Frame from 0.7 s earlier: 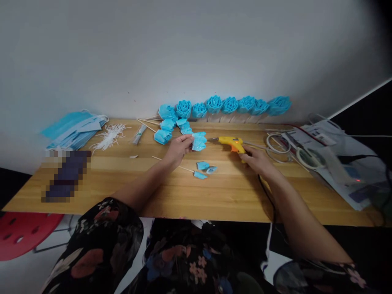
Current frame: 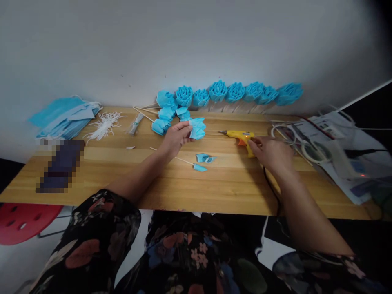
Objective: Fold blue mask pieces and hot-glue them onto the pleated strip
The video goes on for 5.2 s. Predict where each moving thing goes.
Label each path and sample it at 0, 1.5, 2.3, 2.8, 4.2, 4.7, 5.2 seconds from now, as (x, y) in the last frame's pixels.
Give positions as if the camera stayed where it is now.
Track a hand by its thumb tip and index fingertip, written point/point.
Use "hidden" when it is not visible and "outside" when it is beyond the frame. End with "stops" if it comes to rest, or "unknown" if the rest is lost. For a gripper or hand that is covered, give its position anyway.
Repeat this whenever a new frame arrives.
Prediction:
blue pleated mask strip: (196, 128) (200, 130) (205, 135) (205, 133) (208, 137) (199, 132) (196, 133)
left hand: (194, 126)/(194, 124) (198, 129)/(199, 126) (206, 136)/(205, 131) (205, 138)/(204, 131) (208, 141)/(206, 135) (212, 152)/(212, 146) (212, 151)/(213, 145)
right hand: (247, 142)/(250, 145) (204, 154)/(203, 153) (207, 140)/(212, 146) (209, 139)/(211, 139) (220, 129)/(215, 132) (195, 116)/(191, 113) (198, 98)/(199, 97)

